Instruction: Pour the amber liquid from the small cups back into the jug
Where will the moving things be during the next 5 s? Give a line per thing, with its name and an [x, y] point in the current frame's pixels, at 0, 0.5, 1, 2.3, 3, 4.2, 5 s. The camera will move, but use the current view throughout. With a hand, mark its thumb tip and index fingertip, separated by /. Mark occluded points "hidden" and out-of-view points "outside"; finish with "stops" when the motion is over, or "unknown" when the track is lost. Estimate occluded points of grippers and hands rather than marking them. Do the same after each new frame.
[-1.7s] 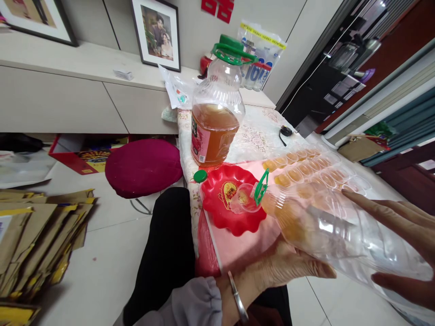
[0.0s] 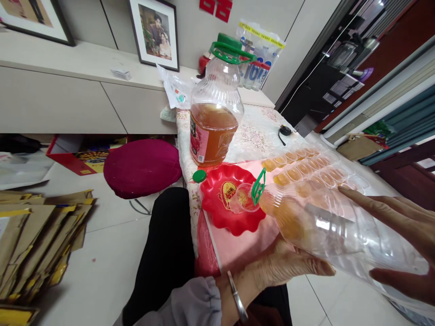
left hand: [351, 279]/[338, 238] [351, 281]/[338, 241] [351, 289]/[337, 230] [352, 282]/[340, 240] [350, 278]/[339, 236] stops

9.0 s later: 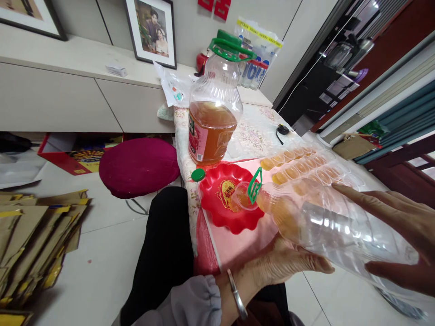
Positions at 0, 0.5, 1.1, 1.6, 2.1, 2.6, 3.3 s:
clear plastic jug with green handle: [331, 225] [331, 226] [331, 226] [329, 224] [325, 223] [320, 221] [326, 212]
right hand: [358, 246]/[344, 192] [357, 247]/[344, 192] [356, 246]/[341, 191] [353, 250]/[338, 191] [355, 250]/[345, 190] [351, 253]/[346, 190] [351, 255]/[364, 186]

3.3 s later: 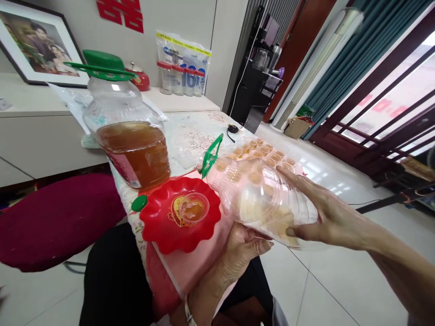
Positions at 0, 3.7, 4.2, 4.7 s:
clear plastic jug with green handle: [262, 197] hidden [342, 243] hidden
small clear plastic cup: [194, 209] [248, 194] [258, 188] [258, 187]
left hand: [276, 246]/[269, 208] [234, 192]/[232, 198] [248, 187]/[247, 190] [249, 187]/[248, 188]

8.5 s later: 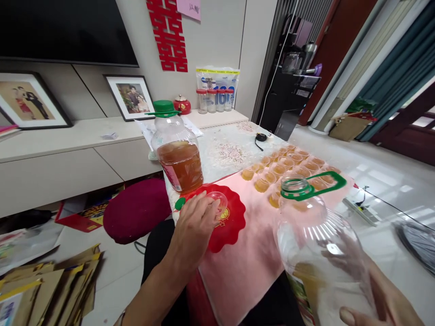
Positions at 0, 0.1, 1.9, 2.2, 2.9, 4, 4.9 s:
clear plastic jug with green handle: [321, 258] [318, 259] hidden hidden [292, 217] [289, 214] [287, 212]
left hand: [212, 215]/[219, 203] [226, 225]/[229, 206] unknown

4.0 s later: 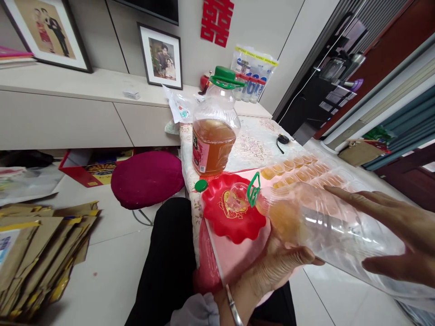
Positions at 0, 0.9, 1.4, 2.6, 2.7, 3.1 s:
left hand: [322, 258]/[314, 220] [318, 255]/[310, 217] [321, 256]/[301, 205] unknown
right hand: [357, 250]/[338, 193] [359, 243]/[332, 188] [358, 242]/[332, 187] [360, 239]/[329, 184] stops

